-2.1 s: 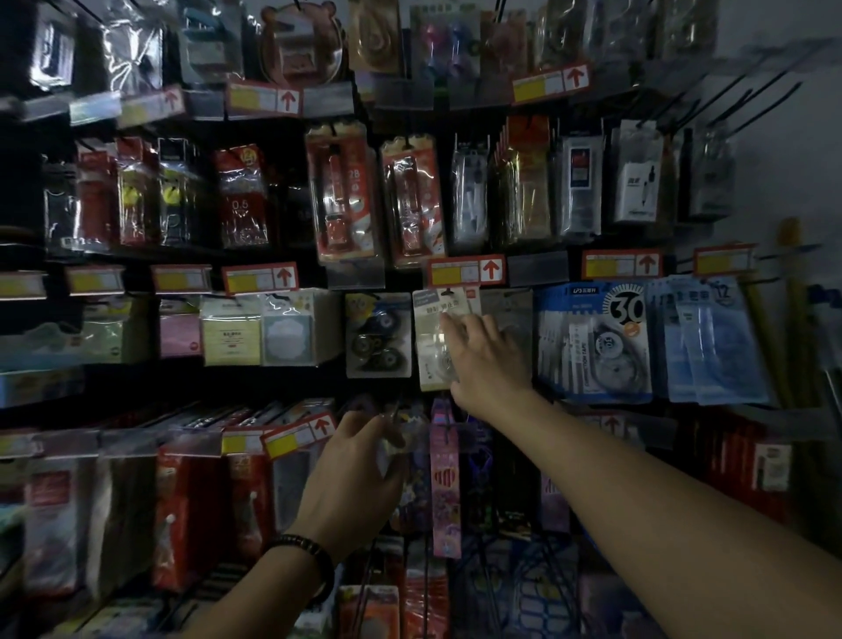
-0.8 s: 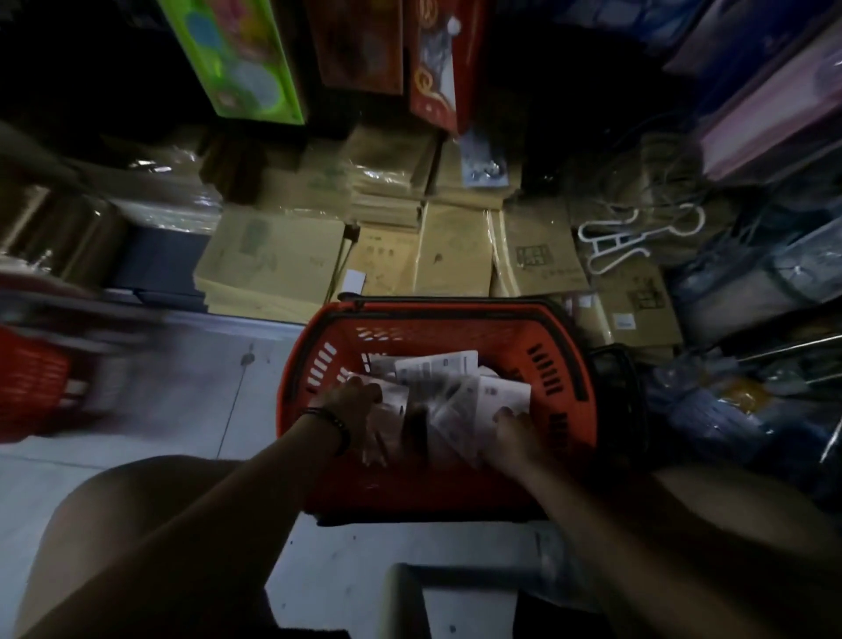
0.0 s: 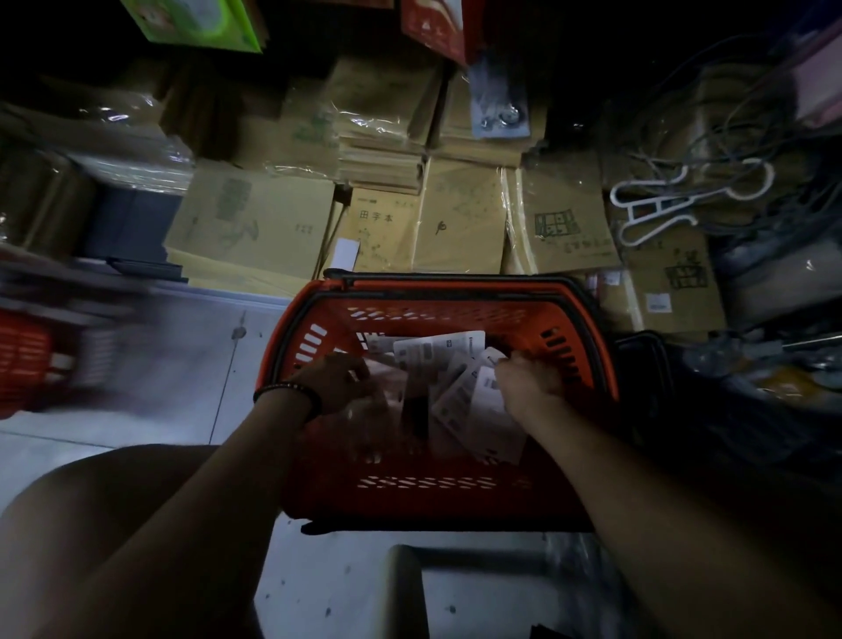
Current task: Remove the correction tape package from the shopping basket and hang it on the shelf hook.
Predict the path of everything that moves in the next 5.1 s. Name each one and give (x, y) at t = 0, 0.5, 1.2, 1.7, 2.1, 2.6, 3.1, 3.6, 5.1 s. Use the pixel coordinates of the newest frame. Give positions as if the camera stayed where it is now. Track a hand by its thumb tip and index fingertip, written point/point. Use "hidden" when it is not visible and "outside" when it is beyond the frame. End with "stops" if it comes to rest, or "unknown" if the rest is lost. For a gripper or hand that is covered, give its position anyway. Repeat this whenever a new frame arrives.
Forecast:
white correction tape package: (497, 411) (475, 384) (477, 468) hidden hidden hidden hidden hidden hidden
white correction tape package: (372, 406) (396, 422) (343, 415) hidden hidden hidden hidden hidden hidden
left hand: (370, 386)/(367, 382) (380, 366)/(378, 369) (349, 351)/(392, 328) unknown
right hand: (513, 390)/(503, 367) (499, 379)/(507, 372) (421, 615)/(502, 506) unknown

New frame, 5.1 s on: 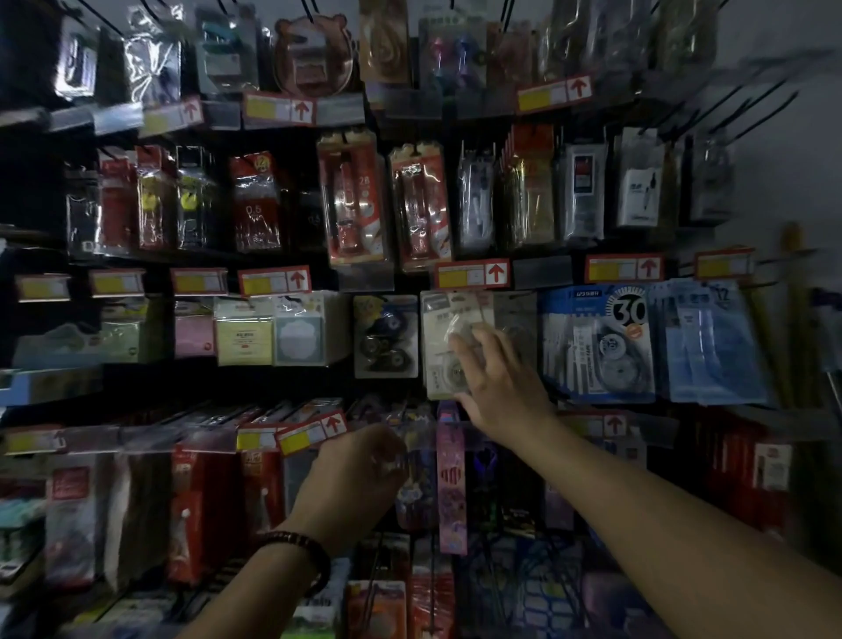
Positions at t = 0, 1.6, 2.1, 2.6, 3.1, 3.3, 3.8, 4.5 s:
white correction tape package: (457, 344) hidden hidden hidden hidden hidden hidden (475, 360)
left hand: (400, 464)/(403, 446) outside outside outside outside outside outside outside
right hand: (460, 401)/(459, 337) outside unknown

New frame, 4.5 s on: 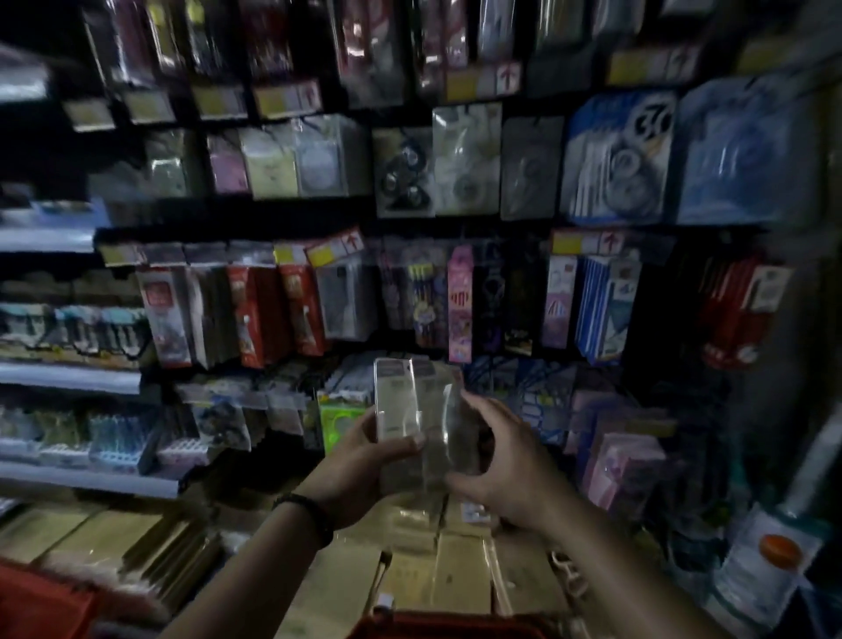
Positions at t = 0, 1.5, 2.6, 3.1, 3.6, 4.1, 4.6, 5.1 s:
white correction tape package: (442, 424) (453, 148) (460, 117) hidden hidden hidden hidden hidden
white correction tape package: (397, 424) (378, 215) (438, 174) (459, 153) stops
left hand: (421, 448)/(421, 418) (383, 240)/(371, 218) (417, 227)/(400, 198) (409, 260)/(407, 238) (409, 278)/(410, 256) (406, 370)/(410, 360) outside outside
right hand: (442, 473)/(461, 385) (446, 201)/(466, 128) (440, 229)/(441, 156) (465, 215)/(462, 146) (466, 205)/(460, 142) (461, 272)/(462, 241) (486, 607)/(482, 594) outside

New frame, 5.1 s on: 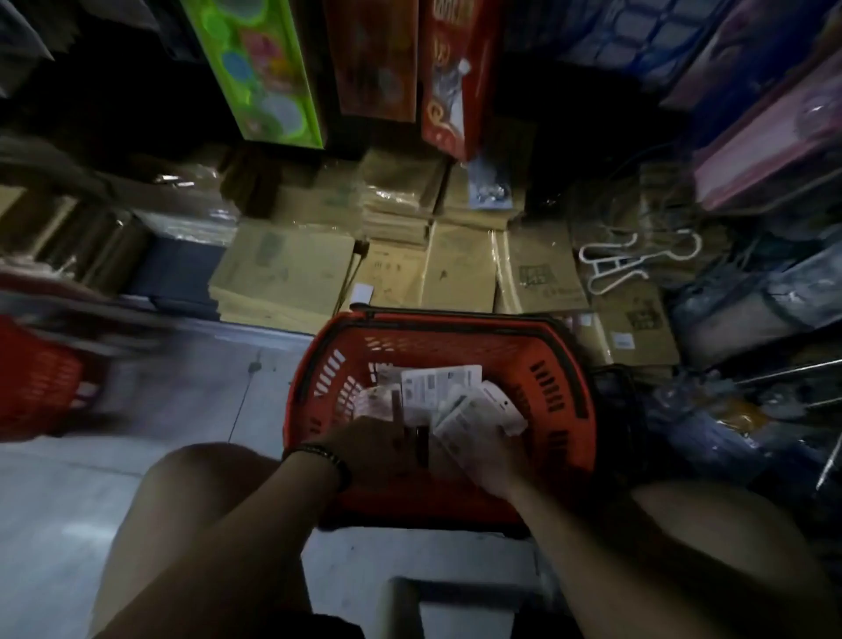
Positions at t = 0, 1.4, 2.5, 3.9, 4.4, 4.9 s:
yellow-blue 96 correction tape package: (474, 428) (470, 428) (443, 376) hidden hidden hidden
left hand: (413, 451)/(411, 434) (420, 432)/(419, 423) (427, 410)/(427, 364) unknown
right hand: (461, 451)/(482, 440) (471, 416)/(474, 394) (451, 387)/(460, 315) unknown

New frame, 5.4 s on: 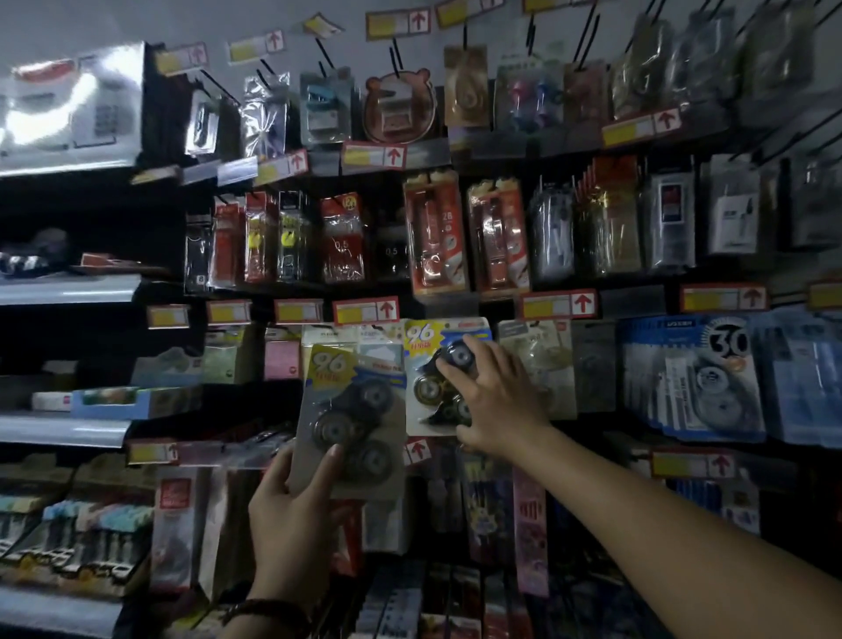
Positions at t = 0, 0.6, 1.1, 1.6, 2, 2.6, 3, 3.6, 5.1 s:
yellow-blue 96 correction tape package: (446, 377) (451, 368) (453, 358) (460, 338) (460, 338) hidden hidden hidden hidden
yellow-blue 96 correction tape package: (351, 422) (378, 420) (398, 411) (427, 410) (433, 407) (452, 364) (452, 370) stops
left hand: (340, 448)/(332, 435) (363, 444)/(356, 428) (381, 432)/(375, 422) (413, 429)/(412, 425) (416, 426)/(414, 419) (422, 456)/(424, 439) (437, 466)/(439, 452) outside outside
right hand: (460, 434)/(445, 359) (452, 420)/(445, 344) (461, 399)/(454, 350) (439, 474)/(439, 378) (446, 458)/(436, 374) (464, 412)/(452, 338) (464, 416)/(451, 345) (509, 611)/(507, 575) outside

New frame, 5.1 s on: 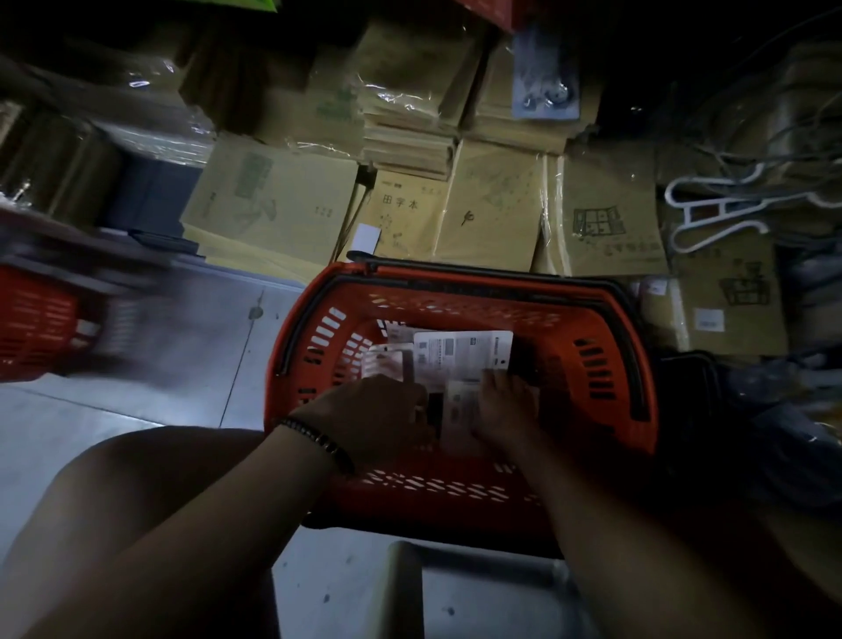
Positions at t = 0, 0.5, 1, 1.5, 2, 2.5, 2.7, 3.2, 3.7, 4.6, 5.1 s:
yellow-blue 96 correction tape package: (476, 416) (483, 412) (444, 462) hidden hidden hidden hidden hidden hidden hidden hidden
yellow-blue 96 correction tape package: hidden hidden (447, 432) (288, 438) hidden hidden hidden hidden hidden hidden hidden
left hand: (425, 419)/(424, 405) (430, 429)/(418, 419) (350, 363)/(362, 408) (146, 471)/(304, 454) unknown
right hand: (475, 409)/(486, 376) (474, 438)/(482, 413) (469, 443)/(446, 395) unknown

